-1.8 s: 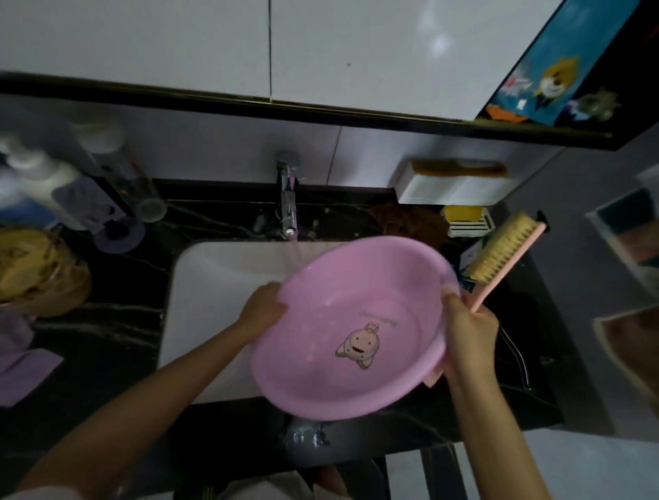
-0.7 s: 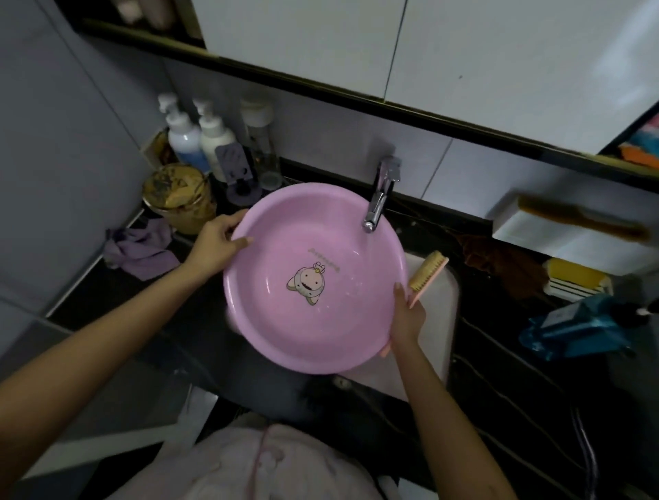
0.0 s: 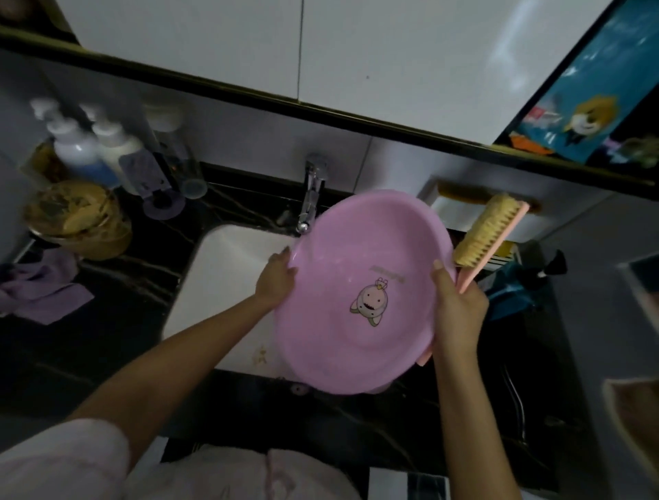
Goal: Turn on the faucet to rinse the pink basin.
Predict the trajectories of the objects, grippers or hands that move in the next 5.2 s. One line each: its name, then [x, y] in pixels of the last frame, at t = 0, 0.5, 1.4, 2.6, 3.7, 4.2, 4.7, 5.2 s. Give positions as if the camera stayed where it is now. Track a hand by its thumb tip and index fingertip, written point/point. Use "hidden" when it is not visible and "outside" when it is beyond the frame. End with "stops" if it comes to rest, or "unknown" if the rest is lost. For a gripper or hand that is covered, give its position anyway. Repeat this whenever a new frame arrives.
pink plastic basin: [362, 292] [366, 296] [356, 302] [339, 295] [246, 429] [300, 351] [283, 320] [283, 321]
pink-handled scrub brush: [485, 248] [467, 343] [456, 269] [457, 346] [383, 364] [392, 327] [356, 293] [296, 270]
left hand: [292, 268]/[287, 248] [343, 335]/[339, 304] [322, 369]/[339, 378] [256, 305]/[269, 293] [153, 481]/[162, 462] [229, 390]/[239, 373] [241, 339]/[203, 337] [270, 330]/[244, 280]
right hand: [438, 261]/[438, 262] [410, 328]/[405, 336] [417, 285]/[399, 308] [445, 366]/[434, 380] [374, 389]/[368, 391] [392, 351]/[384, 345] [362, 309]/[362, 311] [308, 276]/[300, 271]

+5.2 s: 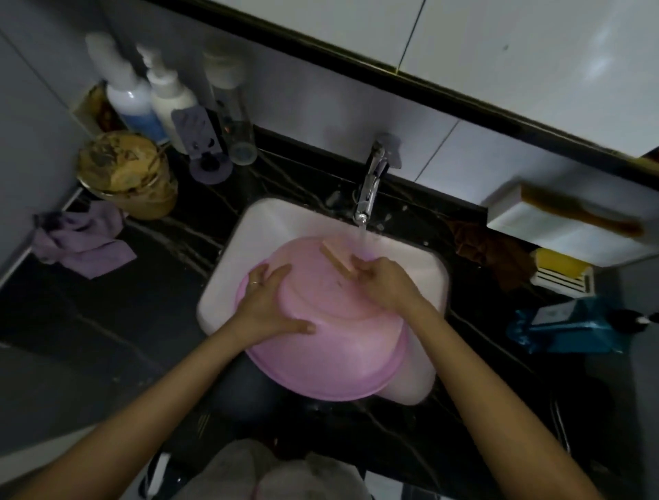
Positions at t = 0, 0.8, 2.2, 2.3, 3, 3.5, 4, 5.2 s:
pink-handled scrub brush: [343, 261] [351, 289] [361, 269] [326, 258] [382, 298] [375, 293] [386, 280] [332, 245]
left hand: [315, 328]/[288, 263] [318, 330]/[294, 262] [317, 328]/[271, 247] [319, 329]/[270, 248] [319, 328]/[269, 247] [317, 328]/[267, 247] [316, 327]/[269, 247] [320, 329]/[270, 252]
right hand: [356, 270]/[346, 262] [378, 299]/[360, 290] [363, 268]/[367, 282] [329, 262]/[333, 275] [404, 302]/[393, 293] [395, 300]/[381, 288] [396, 287]/[395, 284] [344, 244]/[342, 238]

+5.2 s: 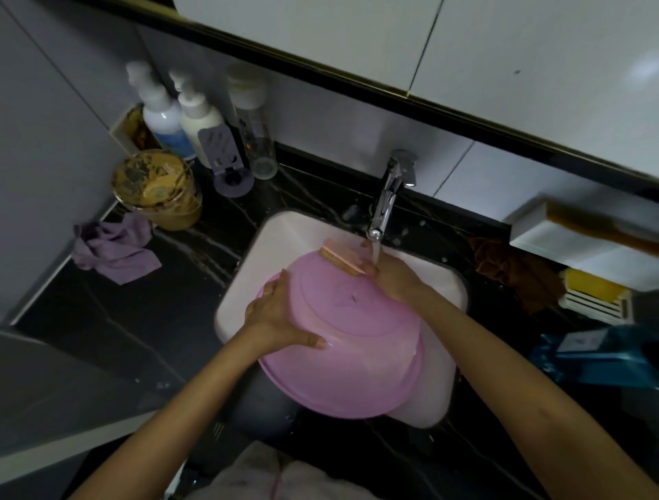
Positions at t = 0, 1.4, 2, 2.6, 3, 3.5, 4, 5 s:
pink plastic basin: [344, 332] [344, 332] [340, 332] [336, 341] [379, 351] [378, 361] [374, 358] [394, 353]
pink-handled scrub brush: [347, 260] [427, 311] [426, 338] [431, 336] [486, 346] [488, 347] [487, 350] [526, 346]
left hand: [329, 345]/[284, 266] [328, 349]/[284, 265] [309, 295]/[282, 263] [289, 285]/[272, 268] [359, 255]/[364, 253] [388, 255]/[378, 256] [346, 262]/[349, 257] [346, 286]/[347, 272]
right hand: [358, 259]/[357, 252] [428, 323]/[430, 306] [416, 353]/[416, 357] [421, 348]/[419, 348] [470, 367]/[480, 351] [476, 365]/[490, 354] [476, 368]/[488, 361] [500, 346]/[505, 351]

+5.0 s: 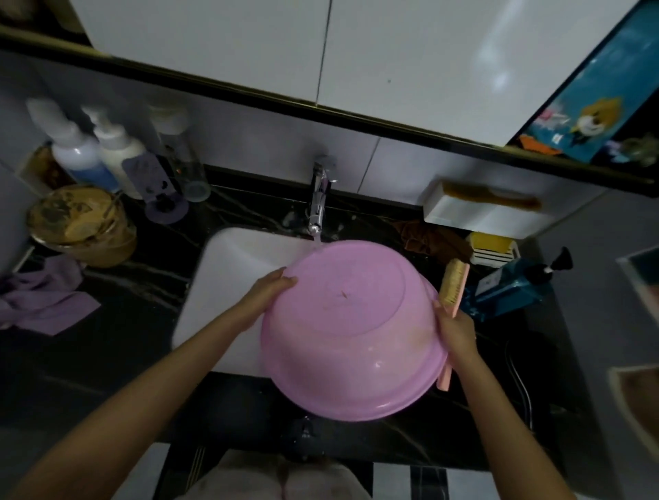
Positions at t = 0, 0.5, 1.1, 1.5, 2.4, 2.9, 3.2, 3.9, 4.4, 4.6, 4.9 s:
pink plastic basin: [353, 330] [362, 323] [368, 326] [366, 323] [370, 329] [368, 321] [385, 318] [376, 323] [395, 323] [393, 327] [385, 325]
pink-handled scrub brush: [453, 296] [488, 330] [481, 360] [472, 360] [500, 352] [474, 369] [462, 388] [499, 349] [497, 402] [486, 404] [509, 356]
left hand: [299, 279]/[299, 269] [321, 253]/[329, 253] [335, 257]/[342, 266] [328, 255]/[337, 264] [336, 260]/[340, 269] [329, 262]/[333, 273] [340, 266]/[347, 273] [323, 275]/[322, 257] [329, 273]/[341, 280] [343, 268]/[351, 276] [343, 263]/[351, 267]
right hand: [435, 300]/[440, 305] [454, 328]/[457, 333] [451, 364]/[445, 364] [442, 367]/[445, 364] [463, 338]/[472, 355] [437, 353]/[432, 355] [425, 366]/[413, 368] [465, 340]/[471, 348] [459, 382]/[437, 384] [434, 373]/[446, 381] [471, 331]/[488, 346]

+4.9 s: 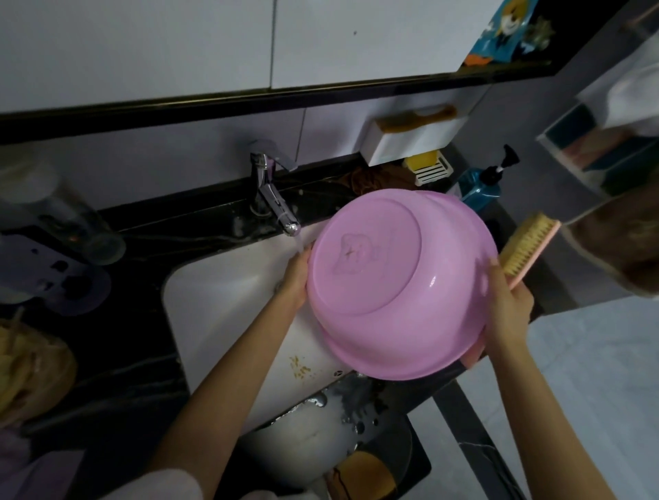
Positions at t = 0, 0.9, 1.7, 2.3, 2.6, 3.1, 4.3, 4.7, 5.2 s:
pink plastic basin: [402, 283] [388, 290] [395, 286] [389, 288] [394, 289] [399, 289] [383, 293] [399, 288] [372, 297]
pink-handled scrub brush: [525, 259] [496, 296] [494, 308] [500, 243] [507, 303] [498, 333] [494, 316] [510, 320] [479, 329]
left hand: [323, 245]/[331, 245] [307, 238]/[317, 249] [308, 256]/[321, 259] [323, 239]/[331, 233] [306, 275]/[318, 279] [321, 237]/[335, 242] [304, 245]/[317, 232] [298, 300]/[303, 302] [289, 290]/[298, 270]
right hand: [492, 254]/[497, 257] [477, 306]/[467, 308] [472, 320]/[462, 319] [476, 250]/[471, 259] [479, 309]/[467, 313] [466, 340]/[459, 348] [472, 326]/[457, 327] [487, 331]/[476, 330] [462, 336]/[452, 345]

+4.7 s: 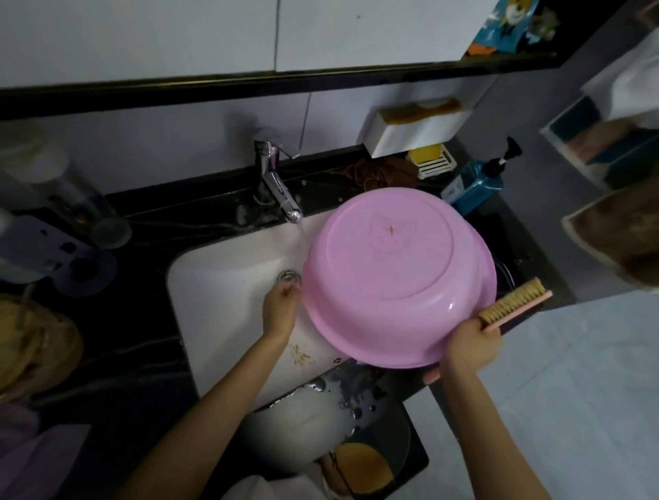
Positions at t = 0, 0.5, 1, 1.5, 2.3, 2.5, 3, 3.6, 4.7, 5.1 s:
pink plastic basin: [398, 277] [372, 286] [384, 296] [389, 285] [376, 288] [376, 287] [371, 286] [398, 271] stops
pink-handled scrub brush: [508, 310] [477, 319] [503, 305] [509, 298] [483, 297] [483, 295] [475, 288] [509, 289] [504, 304] [527, 259]
left hand: [299, 288]/[304, 290] [291, 278]/[299, 259] [306, 246]/[321, 255] [313, 246]/[325, 254] [337, 236]/[333, 212] [311, 229]/[314, 212] [310, 231]/[315, 214] [319, 235]/[322, 244] [314, 253]/[320, 254] [331, 228]/[338, 227]
right hand: [485, 320]/[474, 319] [460, 325]/[450, 334] [472, 305]/[465, 311] [477, 300]/[469, 299] [456, 303]/[448, 302] [454, 300]/[445, 301] [445, 296]/[436, 297] [471, 286]/[472, 287] [466, 299]/[465, 306] [496, 255]/[495, 258]

